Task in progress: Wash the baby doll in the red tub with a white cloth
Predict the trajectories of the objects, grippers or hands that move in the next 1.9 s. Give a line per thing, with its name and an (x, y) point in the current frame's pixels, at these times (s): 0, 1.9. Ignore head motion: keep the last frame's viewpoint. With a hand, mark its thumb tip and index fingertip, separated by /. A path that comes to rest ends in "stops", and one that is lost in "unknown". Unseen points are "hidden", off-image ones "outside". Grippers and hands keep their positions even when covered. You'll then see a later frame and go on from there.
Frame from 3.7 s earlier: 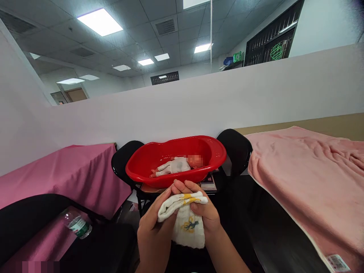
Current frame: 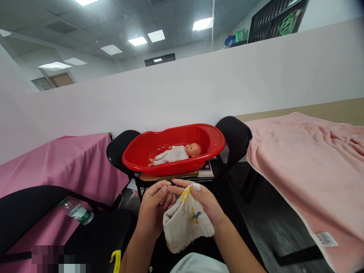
white cloth with yellow print: (187, 221) (188, 194)
right hand: (190, 186)/(174, 182) (189, 180)/(183, 182)

